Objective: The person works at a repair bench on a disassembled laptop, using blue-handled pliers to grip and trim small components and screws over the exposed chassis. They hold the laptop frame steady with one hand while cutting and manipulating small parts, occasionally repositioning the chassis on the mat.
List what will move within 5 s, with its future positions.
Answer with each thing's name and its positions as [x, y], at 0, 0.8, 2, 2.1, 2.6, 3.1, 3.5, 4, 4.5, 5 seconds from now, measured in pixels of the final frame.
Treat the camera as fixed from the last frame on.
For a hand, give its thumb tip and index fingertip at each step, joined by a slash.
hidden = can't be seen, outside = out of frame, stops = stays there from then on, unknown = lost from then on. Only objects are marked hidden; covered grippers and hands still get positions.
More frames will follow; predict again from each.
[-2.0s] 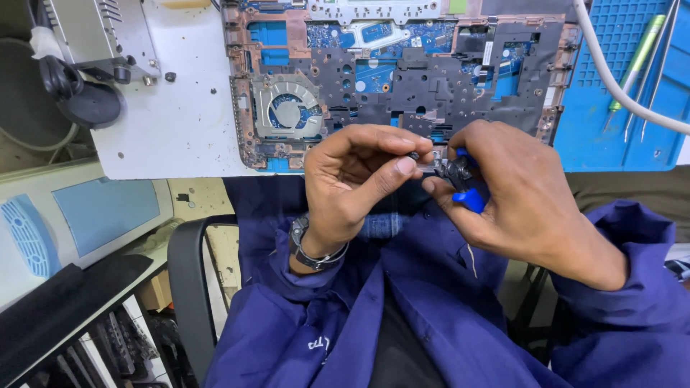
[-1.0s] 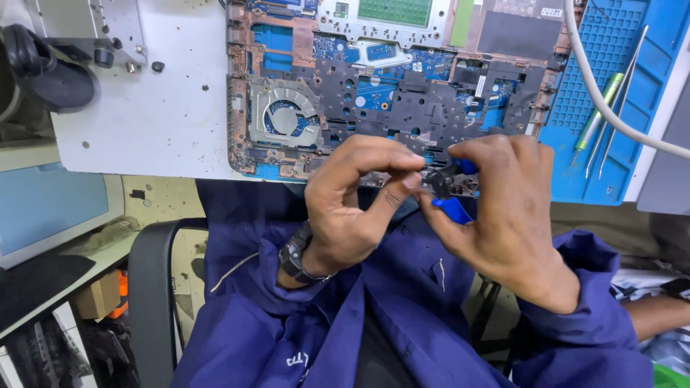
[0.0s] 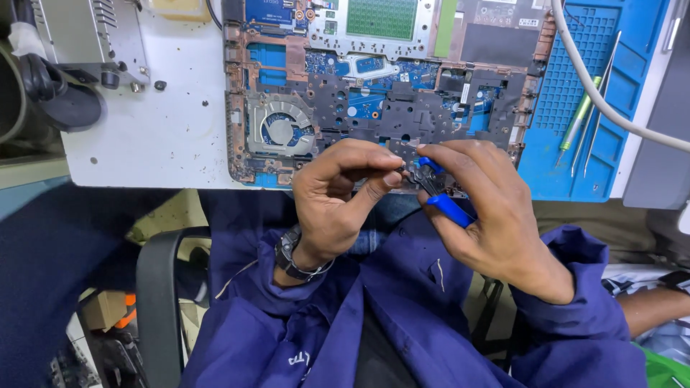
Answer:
right hand: [424, 193]/[421, 151] [419, 192]/[423, 165] [422, 187]/[426, 164] [420, 187]/[426, 163] [416, 191]/[421, 162] [415, 194]/[418, 165] [413, 196]/[417, 169] [420, 184]/[425, 163] [422, 183]/[431, 166] [424, 184]/[432, 156]

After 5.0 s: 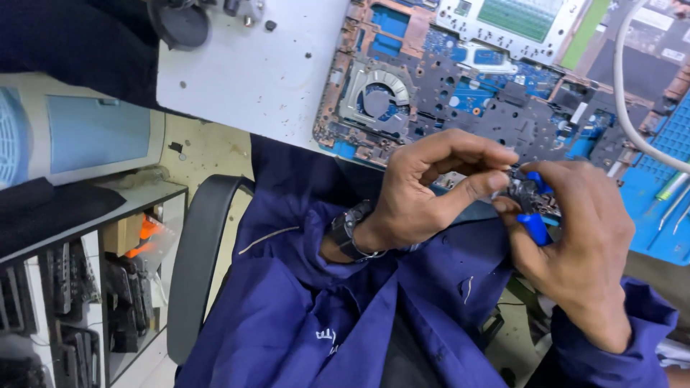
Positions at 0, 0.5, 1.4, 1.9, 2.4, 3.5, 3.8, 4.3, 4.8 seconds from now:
left hand: [504, 180]/[508, 157] [501, 185]/[514, 169] [502, 180]/[508, 166] [500, 182]/[504, 170] [499, 184]/[500, 172] [499, 183]/[500, 173] [499, 185]/[500, 172] [499, 185]/[499, 169] [499, 183]/[496, 164]
right hand: [511, 197]/[530, 171] [508, 201]/[535, 166] [515, 195]/[532, 170] [512, 194]/[523, 176] [503, 194]/[518, 176] [500, 196]/[516, 182] [500, 200]/[517, 183] [500, 198]/[524, 189] [497, 189]/[521, 177]

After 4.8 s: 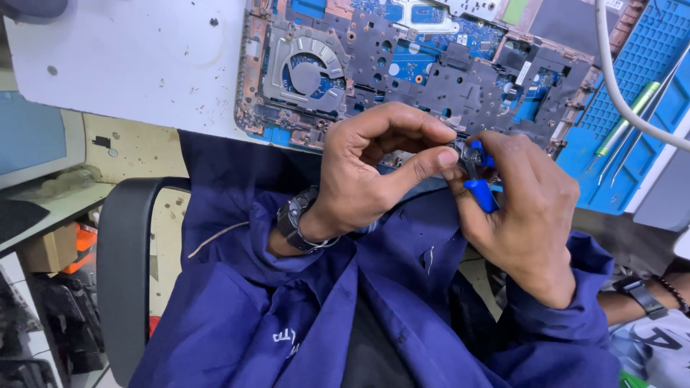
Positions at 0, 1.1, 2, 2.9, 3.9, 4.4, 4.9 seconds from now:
blue-handled cutting pliers: [475, 172] [482, 174] [481, 173] [481, 175] [476, 176] [487, 169] [496, 175]
left hand: [452, 157]/[448, 136] [445, 161]/[442, 144] [450, 163]/[447, 146] [449, 167]/[442, 152] [448, 160]/[446, 148] [441, 154]/[435, 144] [443, 157]/[440, 150]
right hand: [451, 161]/[474, 146] [458, 170]/[480, 127] [458, 165]/[486, 124] [462, 167]/[485, 128] [482, 178]/[488, 142] [500, 166]/[515, 137] [505, 174]/[517, 147]

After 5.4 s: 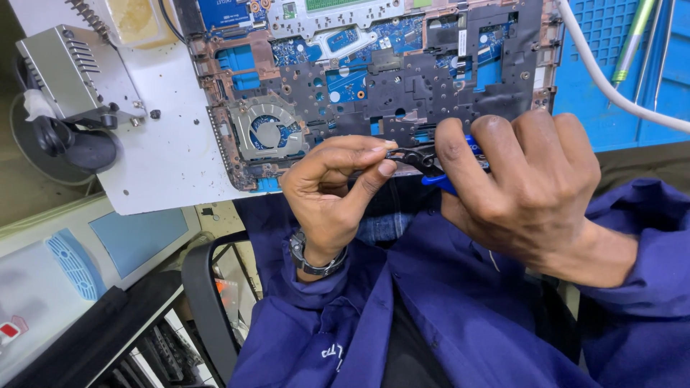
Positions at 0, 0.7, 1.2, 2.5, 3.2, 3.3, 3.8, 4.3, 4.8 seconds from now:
blue-handled cutting pliers: [440, 165] [462, 164] [475, 174] [492, 173] [488, 188] [495, 182] [498, 157] stops
small black plastic piece: [390, 154] hidden hidden [455, 144] [454, 145] [454, 142] stops
left hand: [392, 163]/[380, 157] [353, 288]/[342, 253] outside [449, 143]/[449, 126] [450, 145]/[446, 126] [451, 144]/[446, 124] [450, 148]/[456, 128] stops
right hand: [463, 151]/[457, 131] [476, 144]/[475, 121] [472, 184]/[461, 137] [452, 198]/[453, 170] [437, 199]/[430, 123] [446, 185]/[449, 120] [464, 144]/[492, 123] [470, 137]/[493, 116] [471, 143]/[493, 124]

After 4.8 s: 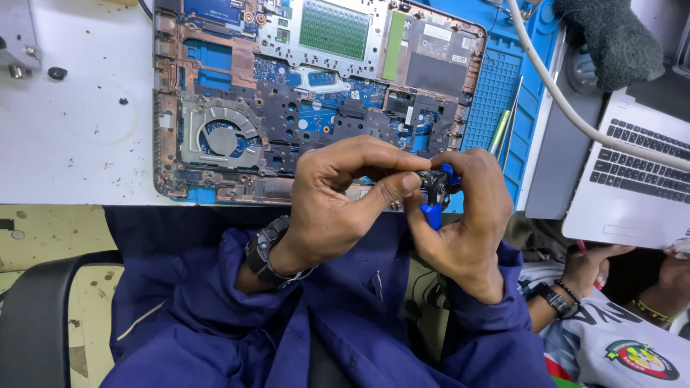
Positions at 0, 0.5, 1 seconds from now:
blue-handled cutting pliers: [437, 194] [451, 198] [452, 203]
small black plastic piece: [424, 175] [426, 189] [429, 195]
left hand: [419, 179]/[423, 164] [423, 193]/[432, 178] [425, 195]/[432, 186]
right hand: [416, 182]/[434, 171] [419, 188]/[467, 176] [445, 175]/[466, 179]

